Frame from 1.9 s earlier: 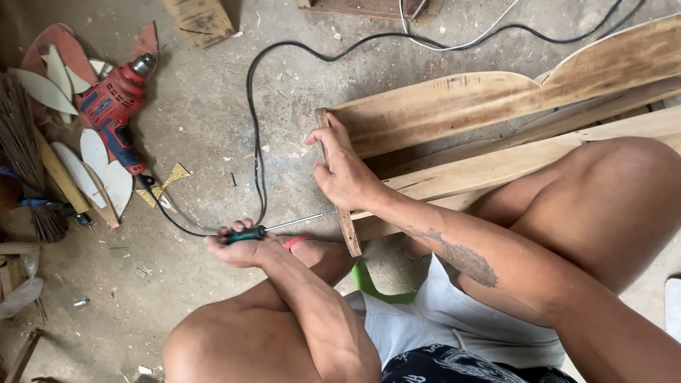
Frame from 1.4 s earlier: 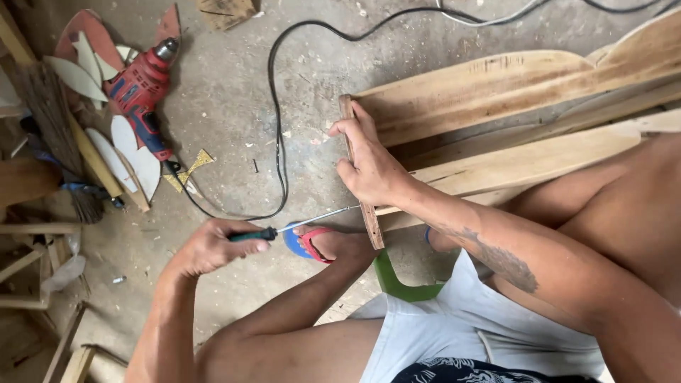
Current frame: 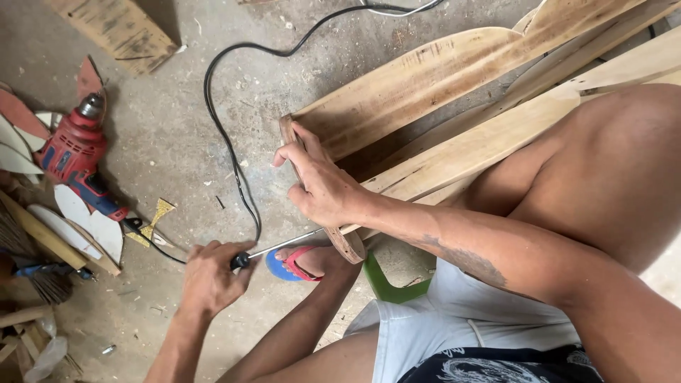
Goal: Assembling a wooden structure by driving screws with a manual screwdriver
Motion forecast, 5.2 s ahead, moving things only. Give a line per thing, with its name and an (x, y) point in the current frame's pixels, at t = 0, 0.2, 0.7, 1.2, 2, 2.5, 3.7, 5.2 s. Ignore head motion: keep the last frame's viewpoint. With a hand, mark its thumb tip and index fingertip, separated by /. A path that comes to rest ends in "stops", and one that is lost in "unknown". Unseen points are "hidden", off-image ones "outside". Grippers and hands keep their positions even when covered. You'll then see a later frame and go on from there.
green-handled screwdriver: (255, 254) (255, 254) (258, 273) (252, 236) (245, 259) (226, 248) (240, 255) (245, 242)
wooden shelf frame with scalloped boards: (452, 122) (451, 120) (453, 122) (459, 118) (453, 145) (446, 159) (446, 158) (459, 140)
left hand: (253, 264)/(255, 247) (253, 266)/(262, 243) (260, 288)/(264, 286) (238, 228)/(253, 204) (238, 275)/(242, 257) (157, 255)/(159, 251) (172, 287)/(181, 273) (185, 260)/(194, 250)
right hand: (295, 187)/(273, 160) (296, 187)/(274, 161) (299, 192)/(276, 165) (300, 191)/(275, 166) (265, 229)/(263, 221) (270, 254)/(288, 252) (254, 212)/(291, 216) (259, 204)/(292, 206)

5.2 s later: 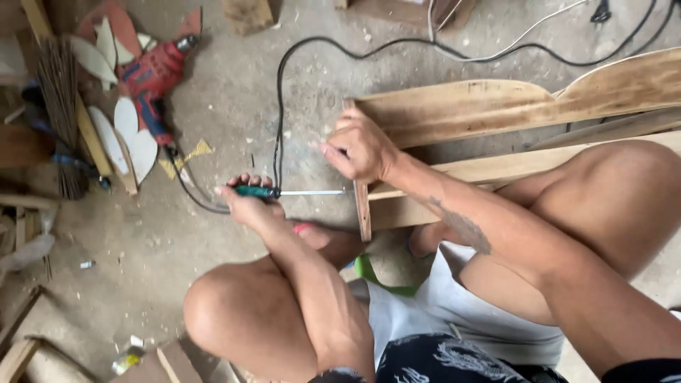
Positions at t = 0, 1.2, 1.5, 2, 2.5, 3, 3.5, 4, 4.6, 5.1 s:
green-handled screwdriver: (277, 193) (276, 194) (278, 204) (280, 196) (282, 193) (281, 199) (280, 201) (277, 207) (276, 206) (272, 205)
wooden shelf frame with scalloped boards: (505, 144) (502, 143) (507, 140) (513, 138) (510, 129) (502, 137) stops
small metal screw: (349, 191) (350, 194) (352, 193) (351, 193) (348, 198) (348, 205) stops
left hand: (220, 188)/(233, 181) (215, 192)/(228, 180) (204, 212)/(223, 219) (215, 191)/(232, 192) (218, 177)/(234, 182) (222, 184)/(228, 179) (229, 194)/(225, 184) (225, 201)/(220, 190) (225, 199)/(214, 189) (217, 193)/(199, 171)
right hand: (322, 148)/(346, 162) (325, 148)/(350, 163) (326, 145)/(352, 160) (328, 141)/(352, 157) (368, 187)/(359, 134) (378, 205)/(379, 192) (378, 201)/(381, 196) (379, 199)/(384, 197) (382, 194)/(384, 195) (383, 200)/(384, 199)

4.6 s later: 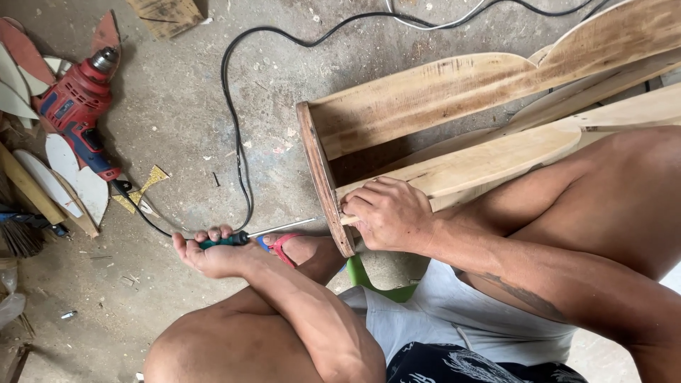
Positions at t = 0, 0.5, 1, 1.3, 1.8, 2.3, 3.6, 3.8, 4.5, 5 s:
green-handled screwdriver: (247, 236) (241, 238) (248, 244) (240, 231) (239, 238) (247, 240) (241, 235) (196, 319) (373, 242) (364, 235)
wooden shelf frame with scalloped boards: (477, 128) (479, 132) (479, 129) (477, 132) (476, 136) (475, 131) (486, 143) (500, 159) (525, 170) (515, 160)
left hand: (187, 244)/(172, 236) (174, 244)/(149, 221) (184, 264)/(167, 250) (172, 235)/(151, 214) (162, 252)/(158, 219) (182, 245)/(189, 225) (180, 241)/(167, 240) (122, 340)/(123, 321) (388, 257)/(375, 250) (374, 243)/(380, 243)
right hand: (353, 213)/(356, 213) (356, 218)/(357, 217) (352, 212)/(355, 214) (354, 216)/(358, 215) (353, 216)/(357, 218) (353, 213)/(357, 214) (351, 216)/(347, 202) (362, 222)/(321, 185) (308, 212)/(308, 196) (305, 202)/(313, 193)

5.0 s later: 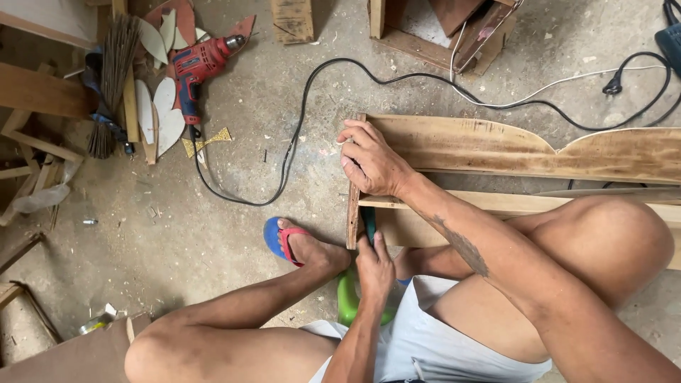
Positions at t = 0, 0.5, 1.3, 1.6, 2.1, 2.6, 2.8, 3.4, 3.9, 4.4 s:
wooden shelf frame with scalloped boards: (516, 183) (512, 175) (514, 169) stops
left hand: (375, 236)/(379, 243) (376, 245)/(376, 244) (376, 245)/(375, 250) (383, 235)/(383, 239) (381, 240)/(380, 237) (377, 247)/(376, 252) (382, 236)/(382, 238) (381, 242)/(378, 243) (387, 245)/(381, 246) (385, 233)/(381, 236)
right hand: (341, 161)/(349, 161) (349, 152)/(346, 151) (353, 154)/(351, 153) (348, 150)/(355, 153) (357, 153)/(355, 150) (358, 152)/(357, 149) (354, 156)/(352, 150) (356, 157)/(355, 151) (350, 149)/(356, 152) (352, 148)/(359, 151)

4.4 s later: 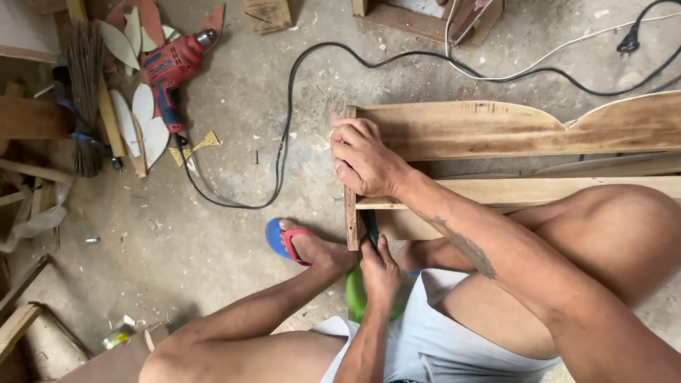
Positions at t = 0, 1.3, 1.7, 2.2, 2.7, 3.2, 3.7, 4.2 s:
green-handled screwdriver: (371, 230) (369, 234) (370, 234) (372, 232) (372, 261) (146, 243) (230, 206) (249, 192)
wooden shelf frame with scalloped boards: (513, 166) (518, 175) (516, 170) (513, 167) (517, 173) (517, 185) (504, 177) (500, 180)
left hand: (382, 238)/(379, 239) (380, 239)/(371, 234) (381, 243)/(374, 238) (384, 233)/(376, 229) (378, 280)/(382, 278) (172, 235)/(152, 221) (226, 203)/(180, 219) (243, 190)/(201, 200)
right hand: (332, 163)/(341, 163) (355, 148)/(363, 185) (353, 145)/(364, 185) (349, 144)/(363, 170) (360, 153)/(357, 161) (370, 208)/(367, 191) (366, 194)/(365, 184) (364, 196)/(361, 187)

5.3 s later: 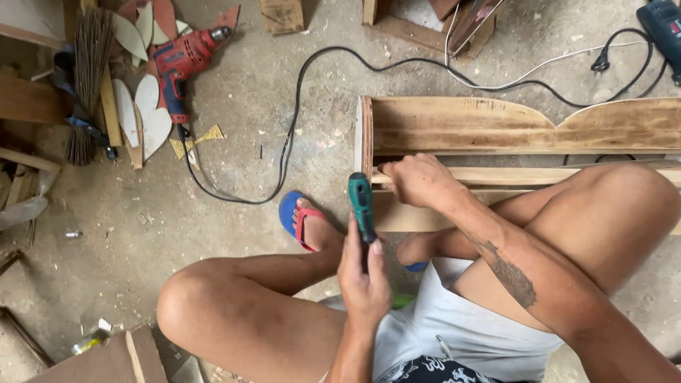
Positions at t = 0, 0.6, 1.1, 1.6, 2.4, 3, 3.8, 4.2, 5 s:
green-handled screwdriver: (364, 213) (377, 201) (319, 230) (218, 155) (317, 170) (375, 198) (262, 205) (385, 232) (388, 212)
wooden shelf frame with scalloped boards: (516, 160) (521, 163) (520, 161) (509, 156) (504, 156) (514, 157) (508, 156) (527, 169) (528, 168)
left hand: (377, 247)/(357, 213) (379, 242)/(371, 217) (340, 258)/(317, 233) (219, 165)/(217, 152) (326, 192)/(298, 166) (381, 220)/(359, 195) (274, 213)/(272, 196) (388, 255)/(384, 239) (397, 233)/(387, 216)
right hand: (397, 184)/(398, 181) (393, 184)/(401, 185) (392, 182)/(401, 183) (376, 180)/(374, 177) (385, 190)/(383, 174) (390, 189)/(397, 189) (386, 184)/(356, 142) (408, 182)/(360, 138) (403, 186)/(364, 142)

